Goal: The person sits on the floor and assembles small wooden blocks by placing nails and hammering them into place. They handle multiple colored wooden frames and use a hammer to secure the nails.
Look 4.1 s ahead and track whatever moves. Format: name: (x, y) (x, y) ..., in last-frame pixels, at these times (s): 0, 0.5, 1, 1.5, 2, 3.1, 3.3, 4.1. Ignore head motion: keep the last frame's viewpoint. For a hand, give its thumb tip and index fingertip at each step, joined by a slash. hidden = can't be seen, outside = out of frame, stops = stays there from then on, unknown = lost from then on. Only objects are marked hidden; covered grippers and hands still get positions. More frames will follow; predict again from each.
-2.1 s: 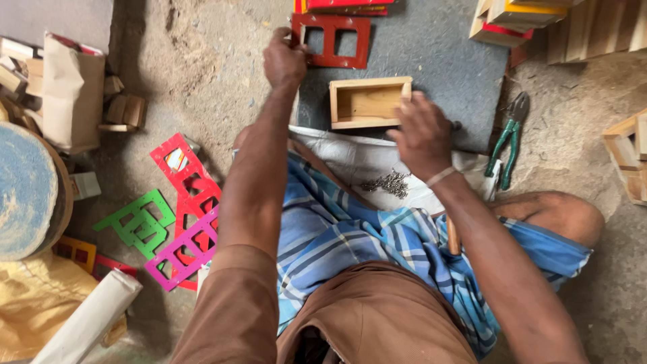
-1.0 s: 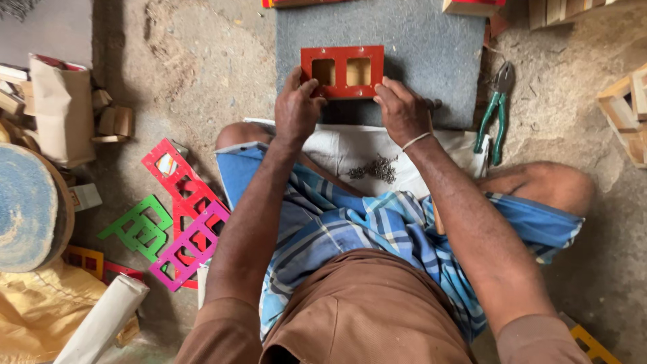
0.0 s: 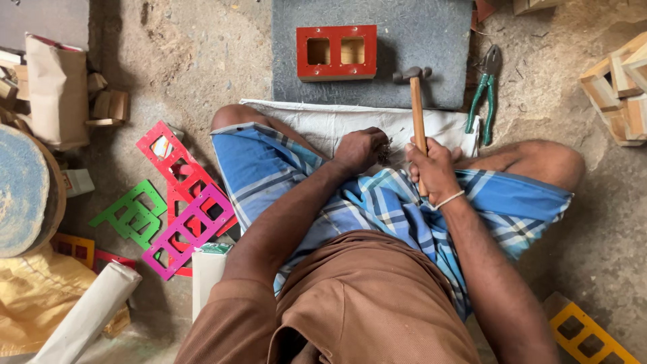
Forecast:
wooden-handled hammer: (419, 123) (413, 116) (410, 106) (394, 92) (389, 101) (430, 114) (424, 113) (344, 94)
left hand: (377, 150)/(383, 147) (357, 114)/(368, 101) (352, 71)/(352, 44) (353, 75)/(348, 47) (333, 75)/(342, 30) (368, 143)/(374, 139) (336, 110)/(348, 97) (318, 73)/(309, 49)
right hand: (405, 150)/(406, 144) (403, 139)/(401, 137) (409, 132)/(399, 133) (398, 135)/(408, 134) (404, 139)/(416, 136) (417, 158)/(423, 160) (416, 155)/(420, 163) (364, 134)/(378, 134)

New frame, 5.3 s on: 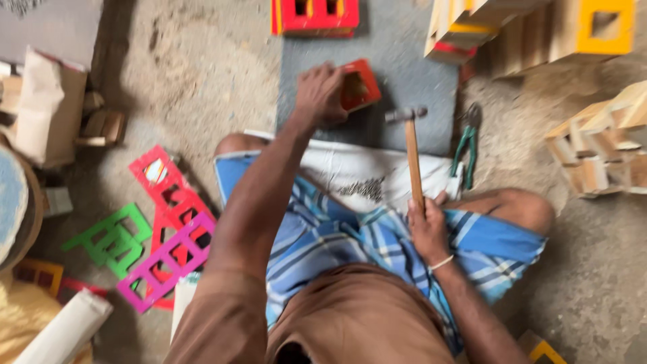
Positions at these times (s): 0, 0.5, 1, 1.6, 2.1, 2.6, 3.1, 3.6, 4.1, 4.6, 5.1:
dark red two-hole faceplate: (346, 87) (318, 93) (318, 93) (318, 93) (318, 93) (318, 93) (317, 91) (317, 88) (336, 107) (338, 119) (338, 94)
small open wooden box: (345, 92) (318, 98) (318, 98) (318, 98) (318, 98) (318, 98) (318, 96) (318, 93) (335, 98) stops
wooden-handled hammer: (413, 162) (421, 173) (399, 155) (397, 151) (397, 153) (392, 145) (423, 126) (414, 126) (434, 129) (426, 152) (411, 177)
left hand: (346, 111)/(344, 64) (362, 181)/(368, 170) (356, 171)/(364, 162) (329, 107)/(329, 95) (341, 132)/(338, 119) (339, 114)/(334, 95) (338, 116)/(327, 82) (323, 109)/(325, 66) (352, 118)/(342, 79) (352, 112)/(346, 84) (368, 195)/(376, 181)
right hand: (412, 198)/(411, 211) (417, 193)/(412, 200) (396, 180)/(397, 186) (396, 171)/(388, 178) (395, 172)/(387, 176) (394, 169)/(392, 181) (421, 176)/(421, 167) (407, 168)/(415, 159) (425, 178)/(427, 181) (420, 183)/(417, 197) (403, 196)/(401, 199)

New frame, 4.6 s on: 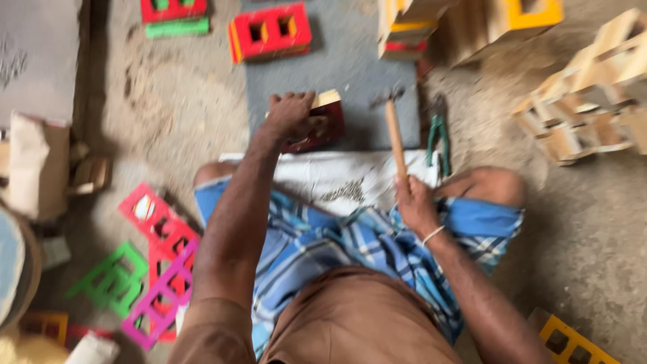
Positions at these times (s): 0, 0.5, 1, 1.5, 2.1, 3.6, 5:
dark red two-hole faceplate: (311, 128) (306, 106) (306, 106) (306, 106) (306, 106) (296, 98) outside
small open wooden box: (309, 115) (308, 111) (308, 111) (308, 111) (308, 111) (298, 102) outside
wooden-handled hammer: (397, 145) (389, 171) (388, 162) (380, 162) (382, 159) (323, 124) (371, 183)
left hand: (322, 120)/(311, 94) (353, 196)/(359, 181) (352, 187)/(353, 181) (343, 190)/(354, 177) (327, 152)/(336, 142) (270, 112)/(248, 96) (353, 127)/(331, 87)
right hand: (396, 176)/(398, 189) (384, 190)/(383, 194) (384, 185)/(385, 188) (377, 184)/(378, 187) (383, 178)/(376, 179) (343, 165)/(353, 153) (599, 78)/outside

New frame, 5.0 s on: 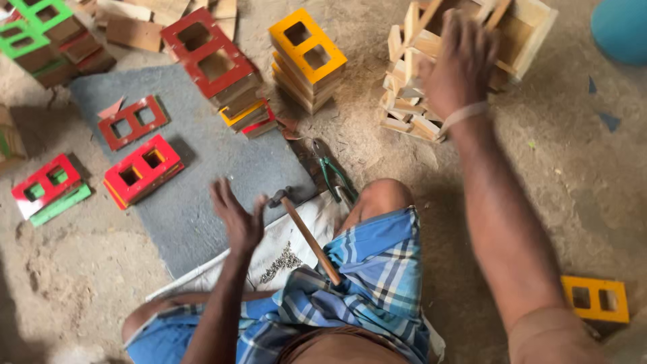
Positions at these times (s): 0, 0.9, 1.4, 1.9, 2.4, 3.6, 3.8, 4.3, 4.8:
wooden-handled hammer: (306, 236) (321, 221) (320, 219) (293, 218) (333, 220) (316, 219) (316, 219) (315, 224) (298, 215)
small open wooden box: (463, 20) (222, 206) (232, 206) (228, 210) (235, 209) (230, 206) (232, 202) stops
bright red two-hole faceplate: (143, 167) (143, 167) (143, 167) (143, 167) (157, 155) (223, 203) (226, 199) stops
left hand: (265, 197)/(223, 179) (220, 220)/(195, 210) (246, 215)/(240, 220) (257, 222)/(211, 193) (191, 177)/(144, 149) (220, 234)/(203, 227) (218, 232)/(201, 223) (251, 239)/(231, 222) (297, 246)/(297, 240)
right hand: (421, 61)/(454, 12) (321, 233)/(326, 213) (318, 228)/(317, 224) (292, 228)/(297, 228) (331, 233)/(332, 232) (253, 205)/(250, 200) (253, 203)/(250, 198) (308, 228)/(305, 192) (302, 231)/(303, 219)

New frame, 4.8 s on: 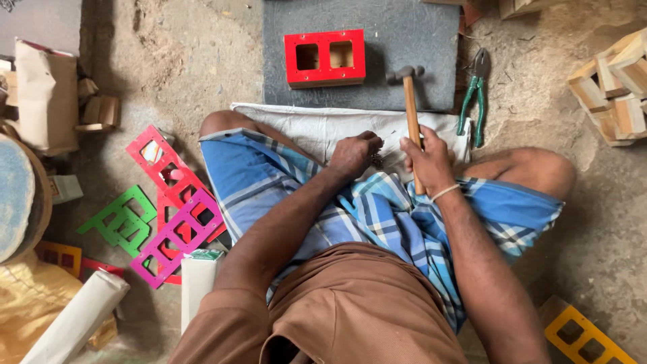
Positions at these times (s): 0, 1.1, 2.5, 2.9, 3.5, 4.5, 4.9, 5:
wooden-handled hammer: (412, 123) (400, 91) (410, 85) (435, 112) (404, 97) (428, 120) (418, 110) (415, 116)
small open wooden box: (326, 63) (326, 63) (325, 50) (336, 58) (333, 52) (342, 57) (327, 51) (327, 51)
bright red two-hole faceplate: (325, 57) (325, 57) (325, 45) (336, 51) (332, 46) (342, 52) (326, 45) (326, 45)
left hand: (373, 152)/(375, 146) (347, 72)/(341, 45) (337, 71)/(335, 36) (306, 55)/(294, 60) (307, 58)/(297, 66) (319, 81)/(317, 21) (386, 126)/(391, 116) (384, 126)/(391, 116)
right hand: (399, 142)/(404, 130) (399, 126)/(398, 132) (408, 128)/(419, 131) (430, 140)/(417, 146) (400, 123)/(395, 132) (416, 145)/(419, 153) (411, 135)/(412, 144) (409, 136)/(407, 142)

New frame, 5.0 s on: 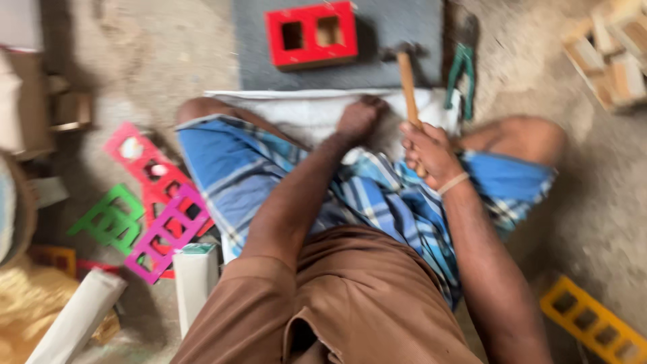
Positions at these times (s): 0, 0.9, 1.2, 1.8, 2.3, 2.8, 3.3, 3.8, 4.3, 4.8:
wooden-handled hammer: (410, 103) (365, 94) (340, 89) (365, 44) (405, 81) (419, 87) (384, 96) (381, 94) (395, 104) (379, 104)
small open wooden box: (312, 40) (312, 40) (312, 40) (318, 35) (308, 41) (321, 41) (312, 31) (307, 29) (311, 35) (308, 15)
bright red two-hole faceplate: (311, 33) (311, 33) (311, 33) (317, 29) (307, 35) (321, 36) (312, 24) (307, 22) (311, 27) (317, 11)
left hand: (378, 113)/(385, 102) (305, 63)/(295, 35) (305, 63)/(291, 33) (282, 47)/(261, 25) (297, 50)/(272, 12) (325, 46)/(311, 35) (292, 44)/(275, 39) (287, 40)/(267, 36) (363, 131)/(369, 126) (286, 10)/(270, 2)
right hand: (404, 124)/(403, 130) (366, 133)/(370, 136) (353, 127)/(369, 129) (368, 100)/(379, 91) (394, 135)/(396, 137) (412, 121)/(412, 134) (380, 121)/(381, 135) (376, 116)/(377, 127) (391, 124)/(391, 132) (378, 129)/(379, 137)

